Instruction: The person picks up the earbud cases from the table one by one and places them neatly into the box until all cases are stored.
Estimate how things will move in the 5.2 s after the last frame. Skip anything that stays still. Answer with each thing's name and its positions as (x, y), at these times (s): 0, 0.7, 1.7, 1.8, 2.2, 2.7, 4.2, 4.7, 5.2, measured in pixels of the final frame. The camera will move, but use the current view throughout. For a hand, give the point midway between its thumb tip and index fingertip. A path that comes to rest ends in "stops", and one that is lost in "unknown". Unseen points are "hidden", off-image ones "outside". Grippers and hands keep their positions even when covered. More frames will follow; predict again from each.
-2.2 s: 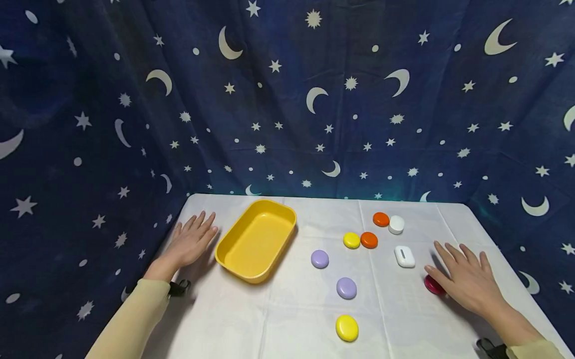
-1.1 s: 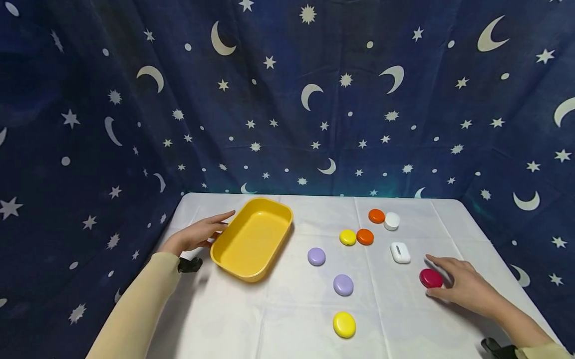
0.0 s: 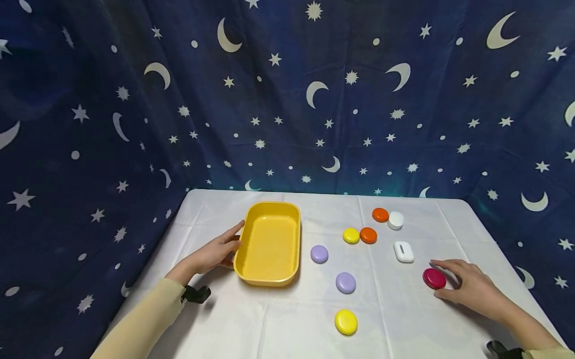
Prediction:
magenta round earbud case: (434, 278) (434, 277) (398, 246) (386, 241) (339, 228) (303, 226) (281, 245) stops
right hand: (437, 280) (436, 280) (398, 249) (386, 244) (340, 231) (304, 229) (309, 224) (377, 229) (405, 245)

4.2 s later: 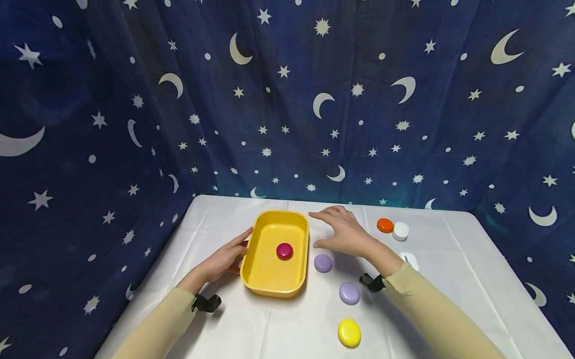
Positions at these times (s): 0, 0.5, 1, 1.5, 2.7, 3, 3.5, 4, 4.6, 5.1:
white square earbud case: (409, 261) (409, 261) (409, 261) (409, 261) (410, 263) (409, 262) (410, 262) (410, 263) (406, 254) (380, 239)
right hand: (314, 231) (381, 238) (410, 255) (417, 262) (414, 268) (413, 266) (413, 266) (412, 266) (410, 257) (384, 242)

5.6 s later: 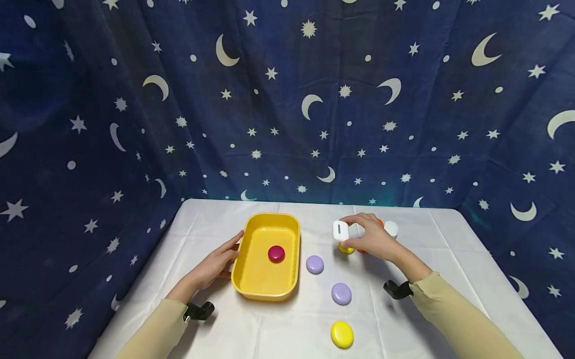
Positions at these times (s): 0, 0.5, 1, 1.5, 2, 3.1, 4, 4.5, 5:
white square earbud case: (341, 230) (312, 226) (290, 227) (271, 237) (260, 248) (258, 257) stops
right hand: (343, 234) (314, 230) (292, 231) (274, 244) (262, 245) (317, 228) (370, 213) (387, 214) (395, 221)

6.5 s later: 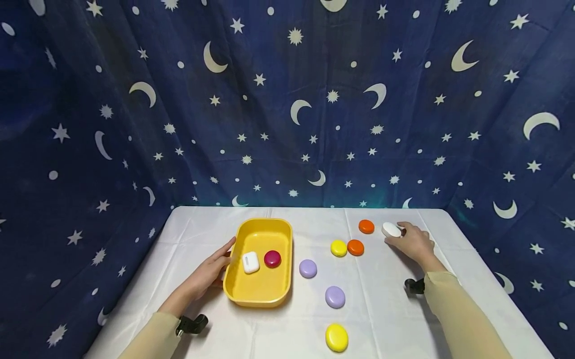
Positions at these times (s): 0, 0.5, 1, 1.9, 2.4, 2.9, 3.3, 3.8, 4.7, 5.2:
white oval earbud case: (392, 230) (392, 230) (393, 227) (351, 215) (312, 220) (284, 234) (273, 256) (274, 273) (278, 274) (278, 274)
right hand: (397, 233) (396, 234) (397, 231) (353, 217) (315, 222) (286, 238) (275, 260) (272, 265) (335, 230) (361, 220)

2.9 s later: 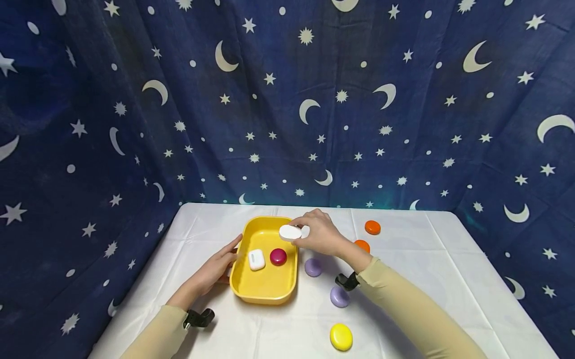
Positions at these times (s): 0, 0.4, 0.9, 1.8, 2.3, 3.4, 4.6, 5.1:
white oval earbud case: (290, 232) (280, 254) (280, 271) stops
right hand: (292, 236) (282, 258) (278, 263) (342, 229) (368, 220) (384, 223) (378, 228) (377, 228)

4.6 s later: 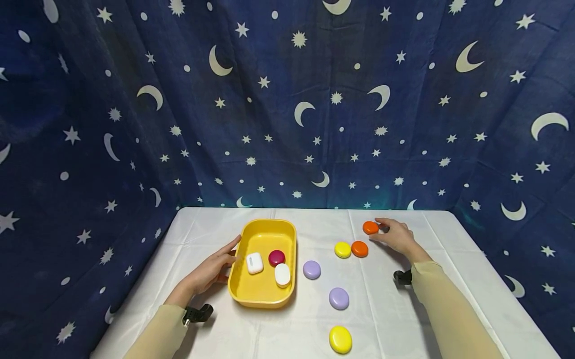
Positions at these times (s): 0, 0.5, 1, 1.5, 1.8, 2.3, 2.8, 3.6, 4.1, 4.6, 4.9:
orange round earbud case: (370, 227) (371, 228) (370, 228) (370, 227) (370, 227) (356, 219) (314, 226) (269, 256) (265, 273) (259, 287) (259, 287)
right hand: (376, 229) (374, 228) (374, 229) (374, 230) (373, 228) (359, 220) (316, 229) (271, 261) (266, 267) (276, 255) (294, 244)

